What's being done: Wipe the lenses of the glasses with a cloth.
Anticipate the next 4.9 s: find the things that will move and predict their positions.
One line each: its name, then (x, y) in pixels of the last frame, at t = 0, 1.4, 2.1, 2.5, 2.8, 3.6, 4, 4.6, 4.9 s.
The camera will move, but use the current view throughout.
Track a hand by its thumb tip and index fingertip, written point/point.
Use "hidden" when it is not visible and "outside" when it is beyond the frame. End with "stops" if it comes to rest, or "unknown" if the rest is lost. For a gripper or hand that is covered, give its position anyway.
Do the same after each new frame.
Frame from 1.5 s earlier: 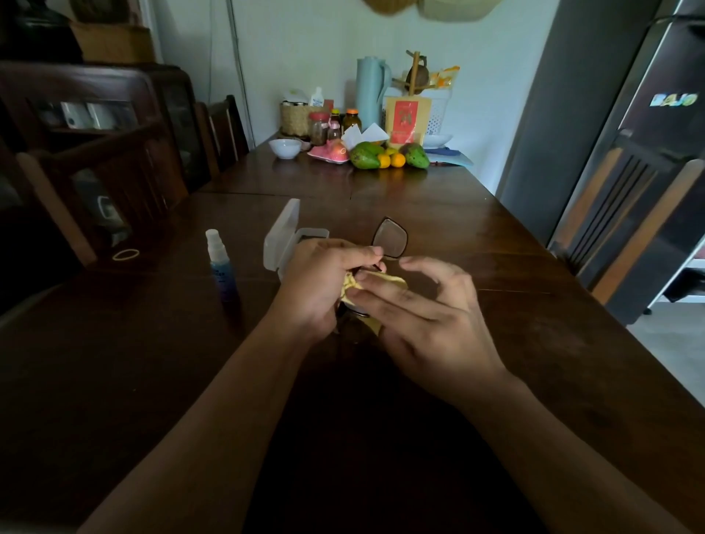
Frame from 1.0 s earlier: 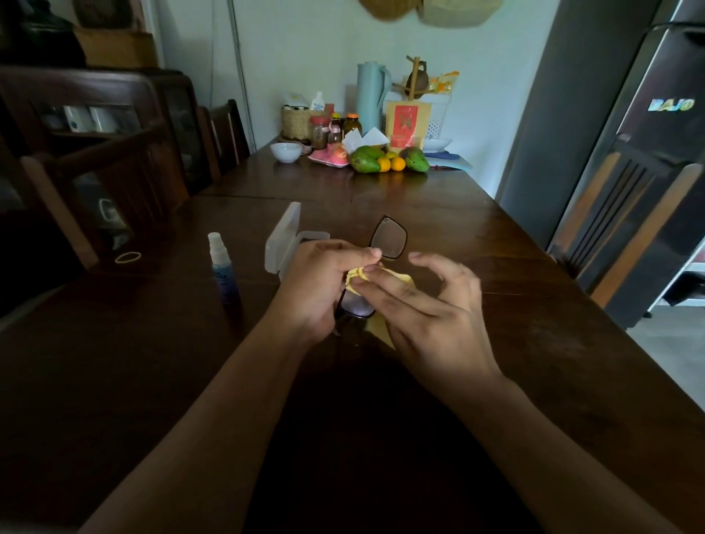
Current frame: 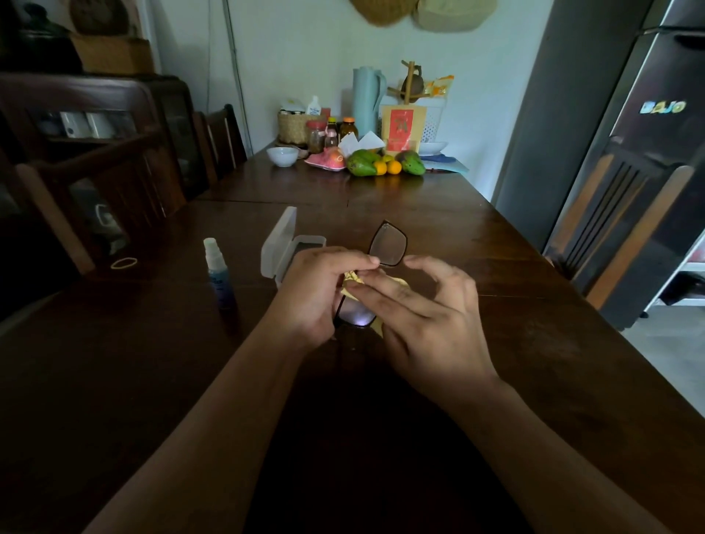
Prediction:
yellow cleaning cloth: (374, 294) (383, 312) (365, 312) (365, 304) (375, 307) (380, 310) (379, 309) (396, 328) (387, 305)
right hand: (389, 302)/(361, 277) (404, 312)/(369, 295) (379, 322)/(345, 304) (374, 323)/(341, 305) (398, 315)/(360, 300) (399, 315)/(361, 309) (395, 314)/(358, 307) (411, 306)/(376, 296) (415, 304)/(377, 294)

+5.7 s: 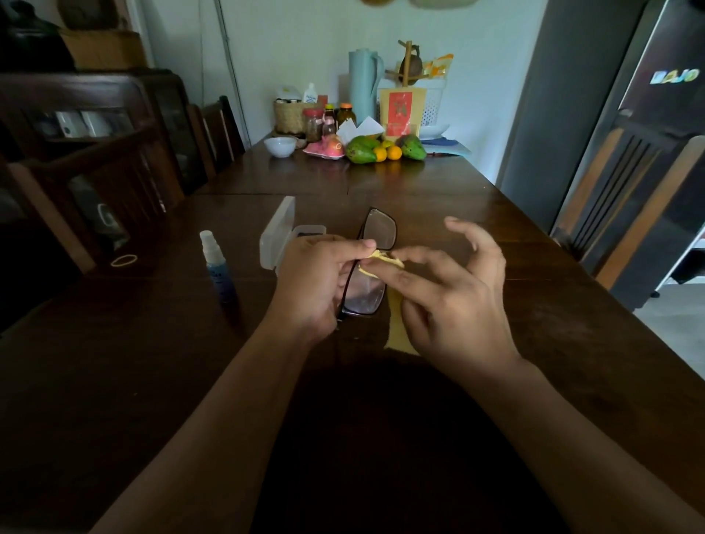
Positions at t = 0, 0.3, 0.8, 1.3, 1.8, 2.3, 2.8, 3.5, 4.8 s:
dark-framed eyeglasses: (369, 258) (376, 261) (375, 260) (375, 260) (381, 263) (374, 305) (344, 272) (361, 255) (391, 247)
yellow cleaning cloth: (395, 301) (392, 281) (384, 300) (385, 306) (426, 312) (447, 305) (449, 305) (454, 302) (419, 290)
left hand: (371, 247)/(373, 256) (378, 251)/(383, 261) (380, 249)/(383, 264) (378, 247)/(383, 261) (375, 259)/(377, 271) (340, 308)/(384, 303) (426, 293)/(406, 306) (383, 314)/(389, 310) (352, 250)/(362, 235)
right hand: (415, 290)/(377, 257) (418, 291)/(371, 270) (412, 304)/(360, 289) (411, 312)/(360, 300) (432, 270)/(418, 252) (449, 271)/(439, 254) (448, 276)/(440, 257) (457, 270)/(451, 251) (418, 284)/(411, 264)

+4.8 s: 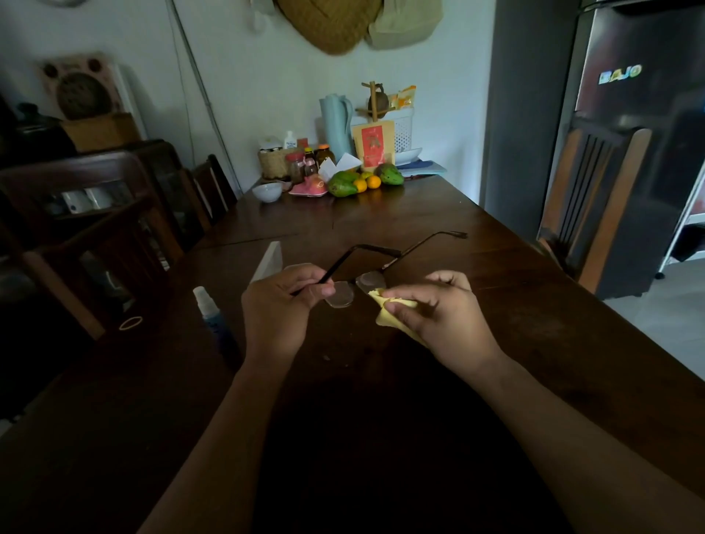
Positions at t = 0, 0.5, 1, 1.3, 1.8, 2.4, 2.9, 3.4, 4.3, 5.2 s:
dark-framed eyeglasses: (361, 277) (389, 280) (381, 275) (377, 274) (381, 281) (381, 282) (376, 284) stops
yellow cleaning cloth: (394, 313) (364, 290) (379, 324) (371, 312) (355, 306) (378, 330) (389, 337) (380, 337) (379, 347) (365, 344)
left hand: (328, 285)/(332, 272) (344, 284)/(352, 271) (342, 281)/(340, 273) (339, 276)/(335, 276) (336, 279)/(337, 269) (339, 274)/(337, 265) (335, 277)/(333, 267) stops
right hand: (392, 307)/(384, 290) (379, 301)/(369, 284) (371, 312)/(369, 280) (374, 309)/(358, 281) (365, 312)/(348, 287) (369, 313)/(366, 289) (378, 313)/(374, 295) (369, 310)/(371, 290) (373, 314)/(359, 290) (362, 317)/(352, 284)

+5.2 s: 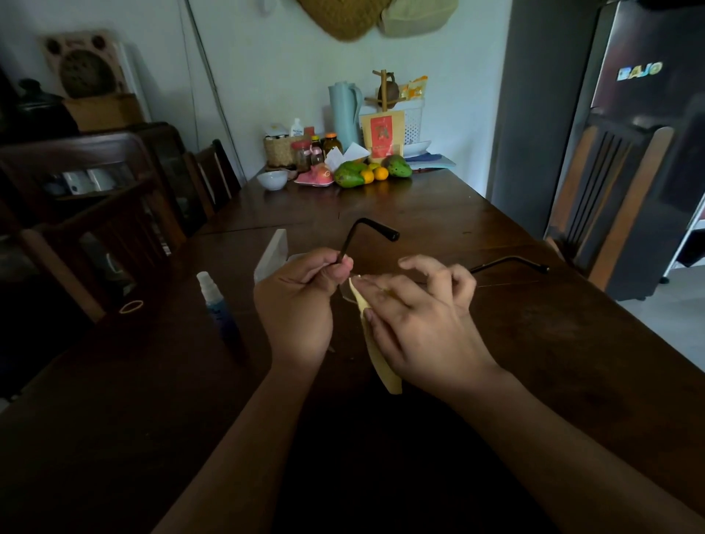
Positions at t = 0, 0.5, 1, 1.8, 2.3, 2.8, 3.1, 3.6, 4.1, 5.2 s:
dark-framed eyeglasses: (386, 276) (385, 275) (385, 275) (384, 277) (385, 274) (387, 275) (389, 274) (387, 276) (382, 279) (364, 269)
yellow cleaning cloth: (374, 337) (374, 334) (382, 333) (375, 335) (373, 336) (371, 334) (371, 338) (369, 334) (370, 340) (390, 300)
left hand: (342, 265)/(341, 255) (340, 265)/(340, 252) (341, 263)/(342, 253) (342, 263)/(343, 254) (343, 263)/(344, 252) (345, 267)/(345, 253) (347, 267)/(350, 255) (346, 266)/(347, 253) (342, 263)/(345, 252) (314, 254)/(315, 237)
right hand: (373, 309)/(363, 274) (379, 302)/(370, 273) (381, 309)/(370, 288) (379, 305)/(370, 287) (371, 305)/(373, 278) (370, 309)/(378, 282) (366, 304)/(358, 274) (364, 306)/(352, 285) (370, 304)/(362, 286) (394, 303)/(384, 269)

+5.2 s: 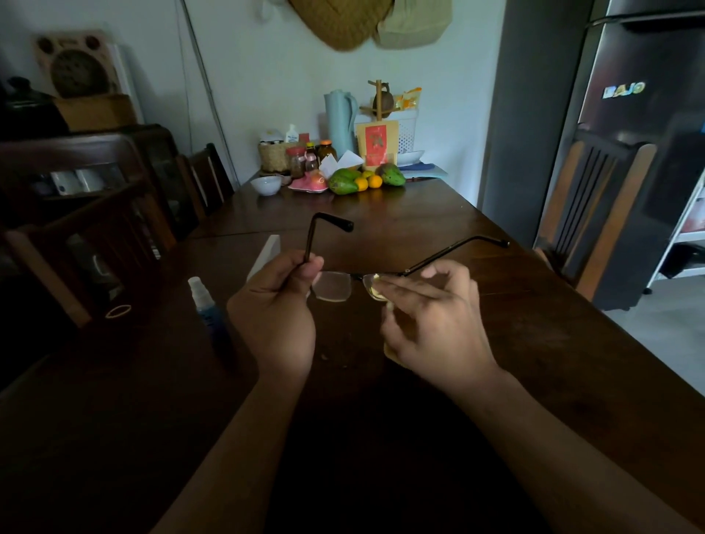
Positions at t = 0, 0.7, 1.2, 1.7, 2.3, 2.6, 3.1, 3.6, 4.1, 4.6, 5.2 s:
yellow cleaning cloth: (383, 308) (392, 323) (391, 319) (397, 315) (397, 309) (402, 306) (396, 288) (402, 306) (399, 329) (398, 317) (373, 289)
left hand: (309, 261)/(310, 244) (312, 259)/(310, 244) (312, 261)/(309, 247) (314, 258)/(314, 243) (314, 259)/(317, 247) (315, 259)/(317, 244) (322, 262)/(322, 249) (319, 263)/(322, 253) (306, 261)/(305, 255) (319, 266)/(317, 256) (297, 264)/(303, 261)
right hand: (387, 311)/(378, 277) (392, 304)/(376, 277) (388, 300)/(373, 275) (402, 296)/(382, 268) (401, 290)/(384, 263) (411, 298)/(401, 265) (415, 305)/(396, 267) (411, 295)/(393, 266) (402, 296)/(394, 284) (403, 301)/(376, 272) (393, 307)/(375, 275)

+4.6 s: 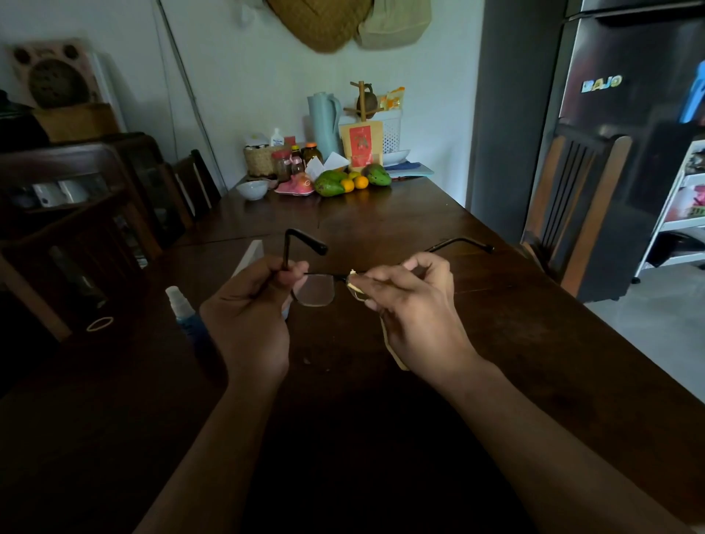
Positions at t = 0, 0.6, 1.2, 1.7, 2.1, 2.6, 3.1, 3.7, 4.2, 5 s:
dark-framed eyeglasses: (342, 279) (330, 277) (323, 278) (331, 277) (332, 278) (335, 278) (338, 277) (335, 274) (331, 274) (322, 279)
yellow cleaning cloth: (378, 318) (351, 292) (375, 323) (359, 285) (351, 287) (355, 289) (362, 290) (358, 286) (384, 323) (377, 322)
left hand: (294, 271)/(292, 261) (273, 269)/(277, 267) (266, 270)/(267, 259) (283, 271)/(277, 260) (286, 274)/(280, 262) (292, 273)/(284, 262) (291, 273)/(283, 261) (286, 269)/(280, 263) (284, 272)/(276, 260) (271, 268)/(269, 260)
right hand: (383, 302)/(354, 274) (372, 309)/(352, 278) (376, 303)/(361, 282) (373, 301)/(363, 274) (376, 304)/(355, 272) (381, 304)/(355, 277) (390, 304)/(354, 275) (380, 297)/(364, 273) (380, 296)/(372, 277) (384, 305)/(361, 291)

